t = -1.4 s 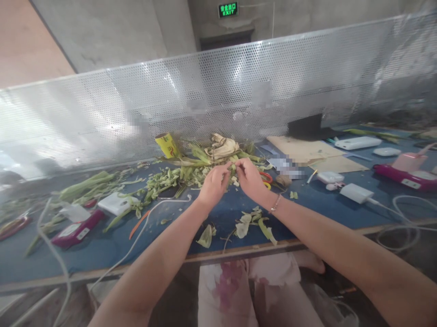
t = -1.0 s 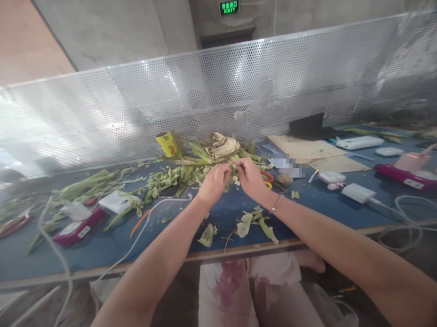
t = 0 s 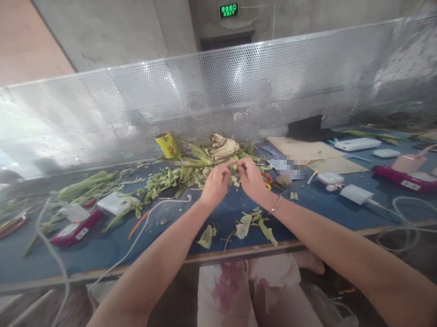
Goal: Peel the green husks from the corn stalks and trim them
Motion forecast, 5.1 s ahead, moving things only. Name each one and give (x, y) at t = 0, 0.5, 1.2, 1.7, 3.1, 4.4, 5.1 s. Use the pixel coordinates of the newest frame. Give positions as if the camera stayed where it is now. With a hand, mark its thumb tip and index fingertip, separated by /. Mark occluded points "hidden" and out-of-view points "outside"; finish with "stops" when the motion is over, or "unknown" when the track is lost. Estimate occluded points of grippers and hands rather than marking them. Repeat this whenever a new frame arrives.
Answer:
small green corn husk piece: (234, 167) (232, 167) (232, 170) (229, 169) (228, 170) (231, 176) (231, 175)
right hand: (240, 167)/(238, 168) (238, 167)/(237, 168) (237, 168)/(236, 171) (234, 170)/(233, 171) (236, 170)/(234, 172) (238, 173)/(236, 178) (235, 175)/(237, 177)

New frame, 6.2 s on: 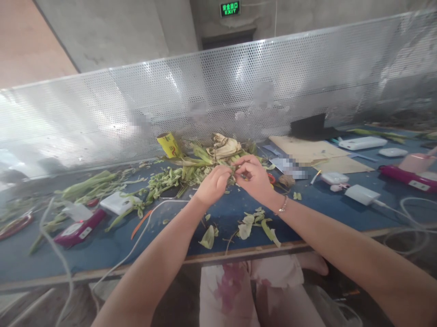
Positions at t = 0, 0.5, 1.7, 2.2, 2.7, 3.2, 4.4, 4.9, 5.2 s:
left hand: (225, 178)/(234, 176) (226, 177)/(233, 175) (222, 171)/(226, 174) (221, 167)/(222, 169) (216, 169)/(217, 171) (218, 168)/(219, 169) (230, 171)/(230, 174) (227, 172)/(227, 176) (226, 173)/(227, 178)
right hand: (236, 175)/(237, 178) (233, 176)/(237, 177) (238, 173)/(239, 173) (237, 174)/(239, 174) (230, 180)/(230, 182) (229, 172)/(233, 172) (237, 167)/(239, 164) (235, 169)/(231, 160) (234, 170)/(230, 160)

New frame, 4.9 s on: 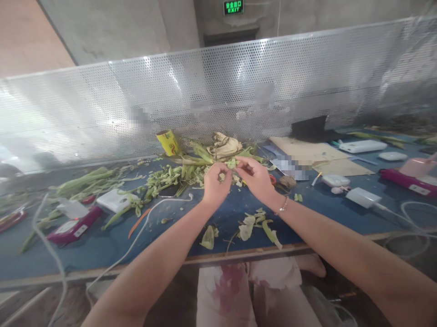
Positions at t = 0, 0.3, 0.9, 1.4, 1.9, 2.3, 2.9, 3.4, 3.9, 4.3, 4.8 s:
small green corn husk piece: (231, 166) (231, 166) (234, 162) (229, 169) (226, 170) (226, 170) (231, 169) (238, 171) stops
left hand: (229, 172)/(229, 176) (228, 173)/(228, 177) (229, 176)/(227, 178) (223, 163)/(225, 170) (221, 165)/(221, 170) (221, 162)/(220, 167) (228, 168)/(228, 172) (235, 172)/(235, 176) (229, 165)/(229, 171) (232, 167)/(234, 174) (235, 169)/(235, 173)
right hand: (237, 169)/(234, 159) (236, 170)/(232, 159) (238, 169)/(230, 163) (235, 170)/(230, 165) (230, 174)/(225, 170) (230, 174)/(225, 169) (235, 167)/(237, 175) (240, 163)/(242, 171) (242, 162)/(243, 169) (243, 162)/(243, 169) (239, 163)/(240, 170)

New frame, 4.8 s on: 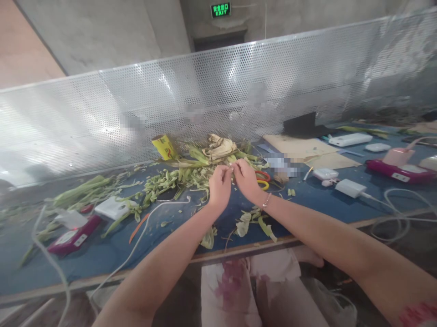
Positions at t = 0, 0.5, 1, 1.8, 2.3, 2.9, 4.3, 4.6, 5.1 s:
left hand: (229, 170)/(229, 173) (234, 173)/(233, 177) (225, 169)/(225, 173) (222, 165)/(217, 170) (226, 166)/(222, 172) (225, 167)/(222, 175) (231, 179)/(232, 173) (234, 177)/(233, 175) (235, 181)/(232, 182)
right hand: (232, 164)/(233, 170) (235, 161)/(238, 169) (230, 164)/(234, 172) (225, 177)/(231, 181) (227, 172)/(234, 180) (226, 171)/(231, 178) (231, 165)/(239, 169) (231, 166)/(238, 169) (233, 163)/(239, 169)

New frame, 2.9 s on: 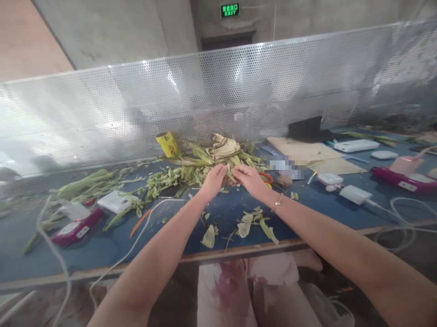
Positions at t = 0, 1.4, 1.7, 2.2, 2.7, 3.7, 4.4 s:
small green corn husk piece: (229, 173) (236, 173) (235, 172) (237, 173) (235, 170) (231, 182) (235, 176)
left hand: (229, 166)/(225, 175) (235, 179)/(236, 173) (237, 178)/(236, 175) (239, 182)/(235, 182) (235, 172)/(235, 173) (238, 173)/(240, 179) (233, 172)/(232, 177)
right hand: (230, 171)/(234, 178) (235, 165)/(243, 170) (235, 166)/(242, 169) (237, 163)/(242, 170) (238, 165)/(238, 169) (234, 163)/(239, 168) (239, 164)/(239, 169)

